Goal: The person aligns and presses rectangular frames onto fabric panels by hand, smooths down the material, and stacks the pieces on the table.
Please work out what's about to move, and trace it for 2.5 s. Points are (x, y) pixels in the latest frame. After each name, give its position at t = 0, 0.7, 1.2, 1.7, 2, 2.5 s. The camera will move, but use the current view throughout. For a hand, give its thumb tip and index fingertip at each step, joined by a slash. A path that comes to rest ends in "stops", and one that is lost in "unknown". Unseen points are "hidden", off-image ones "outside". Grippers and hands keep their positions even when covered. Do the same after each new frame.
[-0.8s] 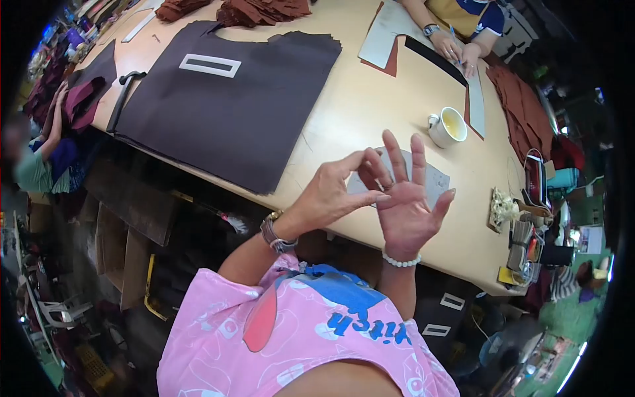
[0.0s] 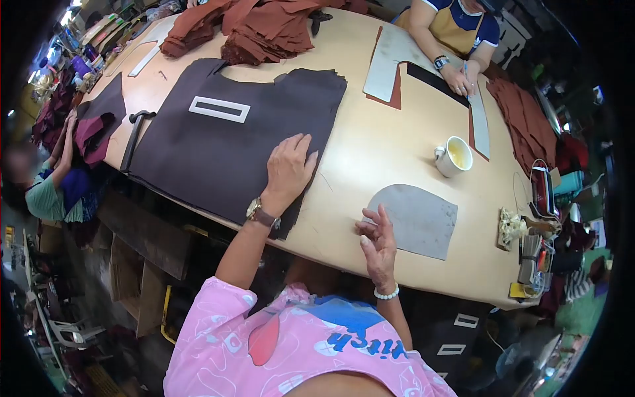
dark fabric panel with white rectangular frame: (234, 145) (234, 145) (230, 146) (223, 148) (232, 147) (328, 247)
left hand: (316, 156)/(309, 138) (308, 158)/(306, 144) (308, 158)/(307, 151) (268, 126)/(274, 126) (301, 152)/(307, 139) (408, 289)/(413, 273)
right hand: (361, 238)/(382, 204) (358, 236)/(375, 205) (358, 236)/(373, 205) (358, 236)/(371, 207) (361, 232)/(382, 202) (441, 242)/(461, 232)

